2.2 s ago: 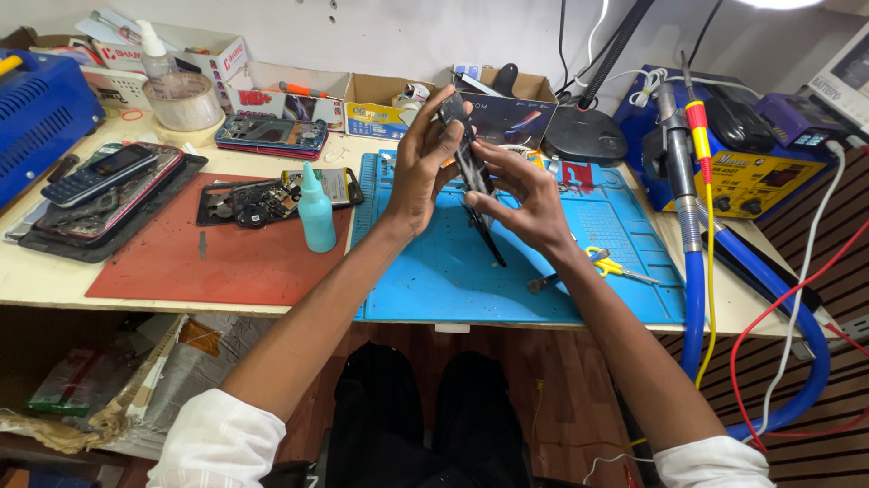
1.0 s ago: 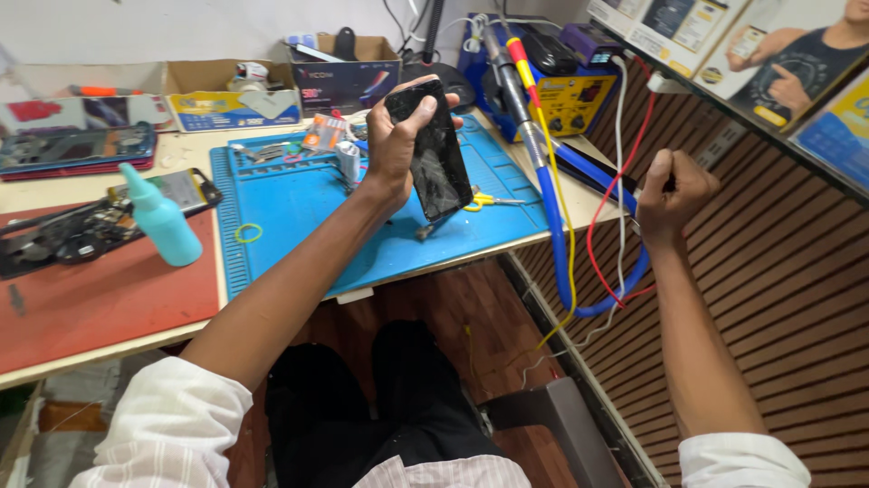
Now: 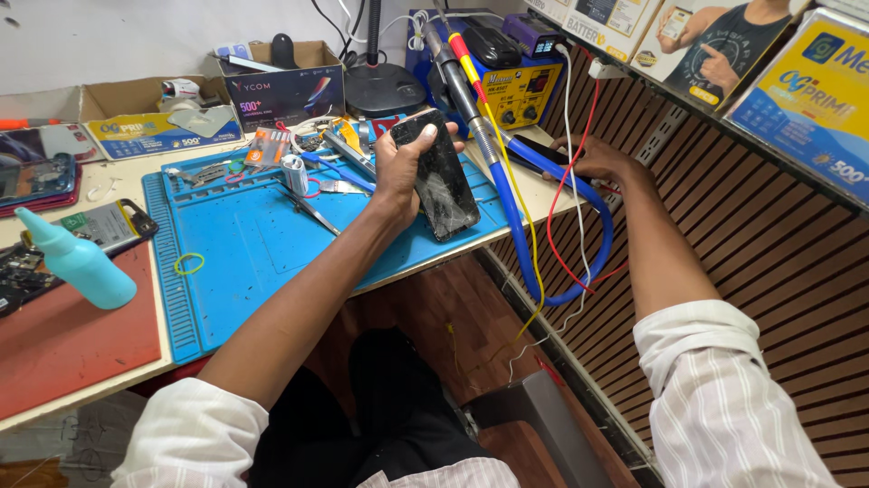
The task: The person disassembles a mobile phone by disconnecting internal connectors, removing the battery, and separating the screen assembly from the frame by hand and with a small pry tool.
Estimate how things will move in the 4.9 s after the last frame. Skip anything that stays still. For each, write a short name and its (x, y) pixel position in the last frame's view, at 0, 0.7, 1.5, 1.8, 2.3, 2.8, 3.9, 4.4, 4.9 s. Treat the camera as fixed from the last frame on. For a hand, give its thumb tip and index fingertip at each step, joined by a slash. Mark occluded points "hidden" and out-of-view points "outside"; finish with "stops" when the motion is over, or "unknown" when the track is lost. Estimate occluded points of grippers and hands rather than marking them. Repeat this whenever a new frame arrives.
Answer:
cracked phone screen assembly: (437, 178) (393, 172) (383, 174) (372, 173) (348, 177) (257, 169) (232, 167) (231, 166) (232, 154)
left hand: (434, 128)/(439, 117) (384, 118)/(393, 111) (373, 123)/(380, 118) (362, 123)/(370, 119) (343, 121)/(339, 117) (250, 112)/(245, 117) (193, 105)/(220, 109) (198, 109)/(213, 110) (206, 117)/(198, 96)
right hand: (552, 180)/(553, 156) (580, 184)/(580, 157) (538, 180)/(548, 145) (556, 161)/(557, 148) (353, 106)/(347, 99) (269, 115)/(267, 100) (240, 122)/(252, 117) (233, 124)/(234, 109) (247, 127)/(244, 105)

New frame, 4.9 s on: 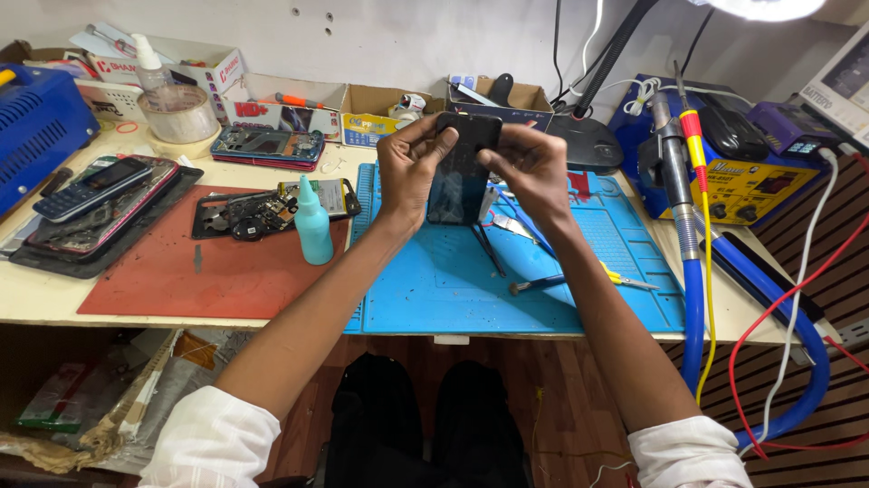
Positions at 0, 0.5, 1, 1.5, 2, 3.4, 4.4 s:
cracked phone screen assembly: (459, 169) (472, 165) (475, 154) (465, 143) (469, 134) (451, 111) (455, 120)
left hand: (456, 134)/(455, 115) (462, 152)/(453, 146) (466, 149)/(446, 130) (455, 163)/(433, 124) (464, 171)/(452, 159) (463, 174)/(443, 140) (467, 183)/(449, 136)
right hand: (483, 151)/(487, 131) (494, 144)/(494, 127) (489, 155)/(491, 148) (481, 164)/(482, 154) (490, 150)/(488, 148) (468, 181)/(471, 166) (473, 179)/(481, 177)

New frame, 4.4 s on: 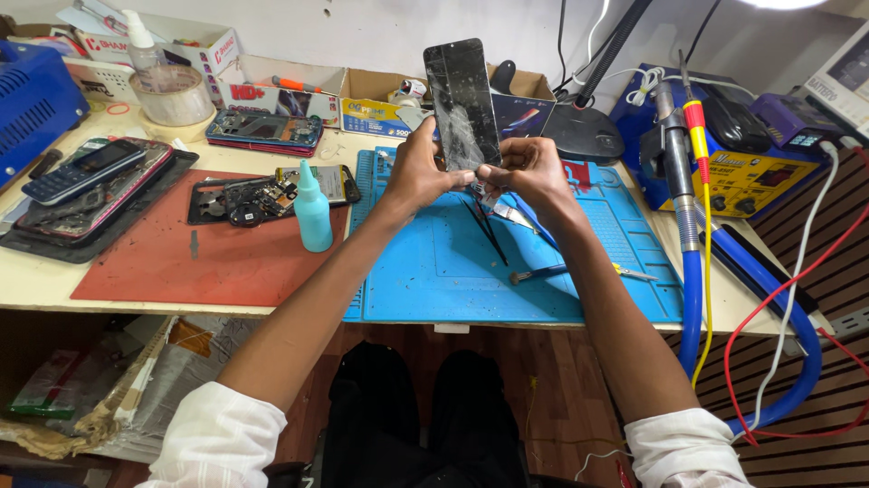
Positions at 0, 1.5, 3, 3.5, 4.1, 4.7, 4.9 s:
cracked phone screen assembly: (463, 108) (481, 149) (444, 167) (462, 158) (462, 151) (476, 164) (471, 192)
left hand: (473, 173)/(457, 124) (473, 168)/(477, 152) (404, 96)/(478, 118) (446, 111)/(467, 126) (449, 134)/(455, 142) (487, 153)/(501, 142) (482, 144)/(480, 128)
right hand: (480, 169)/(487, 167) (490, 163)/(489, 166) (482, 155)/(477, 146) (482, 161)/(492, 130) (481, 157)/(499, 122) (522, 126)/(520, 120) (498, 146)/(495, 133)

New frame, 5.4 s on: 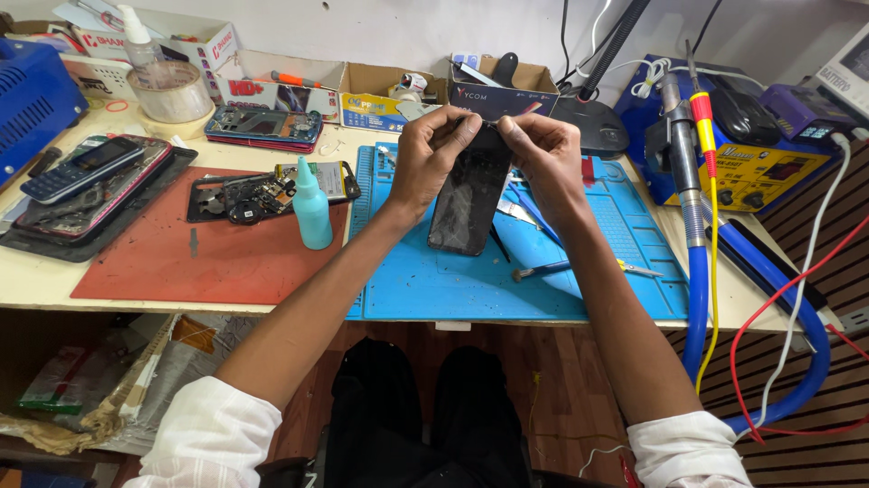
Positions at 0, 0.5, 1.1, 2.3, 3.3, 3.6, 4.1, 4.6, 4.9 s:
cracked phone screen assembly: (470, 187) (489, 188) (479, 190) (482, 192) (487, 141) (475, 126) (476, 108) (471, 96) (466, 96)
left hand: (478, 120)/(480, 130) (479, 124)/(482, 125) (485, 126)/(484, 128) (480, 121)/(477, 131) (475, 154)/(470, 136) (469, 141)/(465, 127) (462, 157)/(460, 128) (472, 167)/(465, 123) (467, 130)/(472, 122)
right hand: (503, 125)/(494, 129) (499, 127)/(496, 131) (501, 128)/(496, 134) (514, 119)/(490, 130) (503, 133)/(500, 131) (486, 158)/(487, 141) (489, 149)/(493, 139) (483, 155)/(487, 148) (480, 156)/(486, 136)

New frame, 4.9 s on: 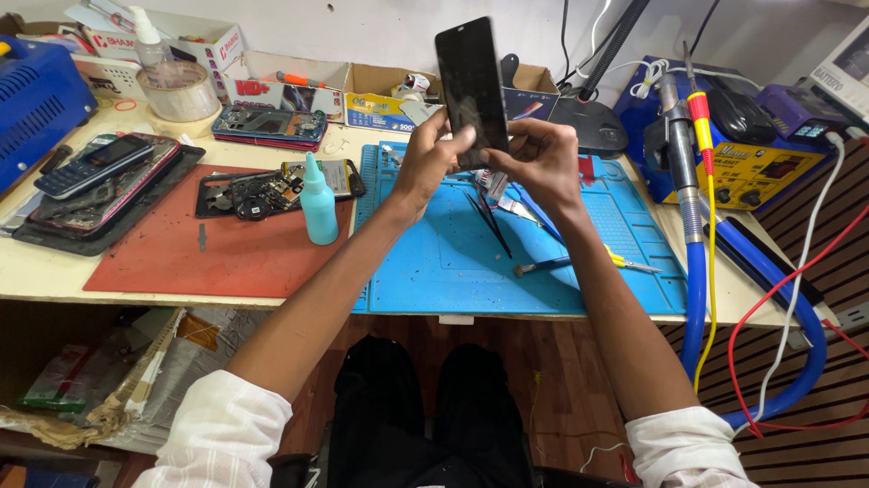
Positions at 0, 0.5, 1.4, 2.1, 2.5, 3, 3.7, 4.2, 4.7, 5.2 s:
cracked phone screen assembly: (472, 92) (437, 127) (470, 214) (472, 255) stops
phone frame with circuit board: (288, 188) (288, 188) (288, 188) (288, 188) (288, 188) (288, 188) (240, 225) (204, 226) stops
teal squeeze bottle: (319, 206) (319, 206) (319, 206) (319, 206) (319, 206) (262, 235) (195, 229) stops
left hand: (471, 129)/(476, 122) (355, 93)/(438, 96) (423, 101)/(441, 117) (486, 197)/(477, 189) (483, 226)/(463, 218) (512, 238)/(491, 220) (497, 222)/(479, 215) (365, 134)/(364, 127) (366, 139)/(375, 171) (424, 175)/(421, 166)
right hand: (484, 155)/(489, 135) (473, 178)/(478, 133) (486, 205)/(473, 186) (480, 192)/(473, 180) (426, 205)/(423, 188) (273, 243)/(291, 217) (266, 239)/(258, 221) (356, 195)/(354, 182) (408, 220)/(394, 218) (423, 187)/(413, 173)

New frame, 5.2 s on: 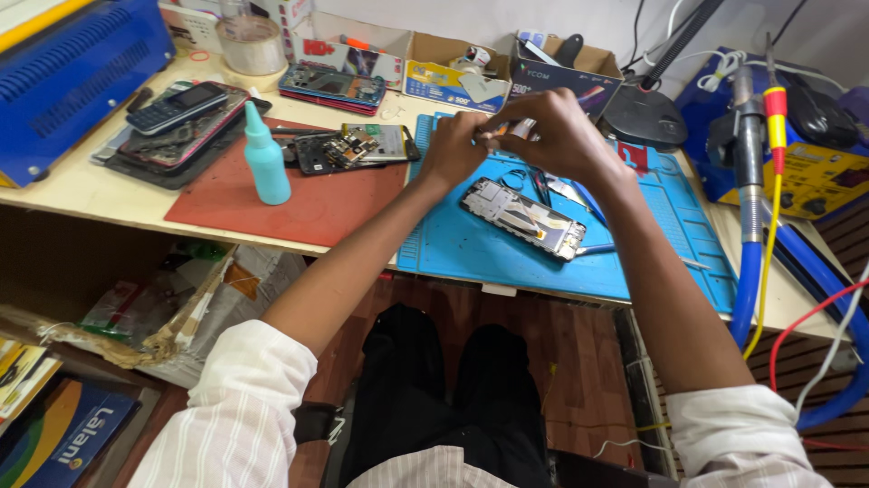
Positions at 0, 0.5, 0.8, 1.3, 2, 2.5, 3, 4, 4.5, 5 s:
phone frame with circuit board: (356, 148) (356, 148) (350, 152) (424, 141) (475, 165) (475, 160) (473, 156) (475, 165) stops
silver phone battery with yellow edges: (383, 140) (383, 140) (383, 143) (455, 135) (487, 146) (507, 154) (502, 147) (516, 125) (527, 122) (525, 115)
left hand: (491, 139)/(490, 130) (474, 127)/(483, 127) (495, 147)/(503, 139) (525, 157)/(534, 152) (535, 98)/(548, 98) (494, 140)/(481, 137) (457, 168)/(483, 142) (491, 139)/(496, 128) (501, 136)/(505, 127) (504, 127)/(506, 120)
right hand: (496, 144)/(488, 129) (449, 127)/(425, 102) (404, 167)/(369, 108) (489, 143)/(457, 103) (513, 189)/(498, 142) (505, 187)/(495, 141) (506, 181)/(501, 136) (517, 136)/(518, 123) (512, 144)/(526, 121) (523, 122)/(520, 108)

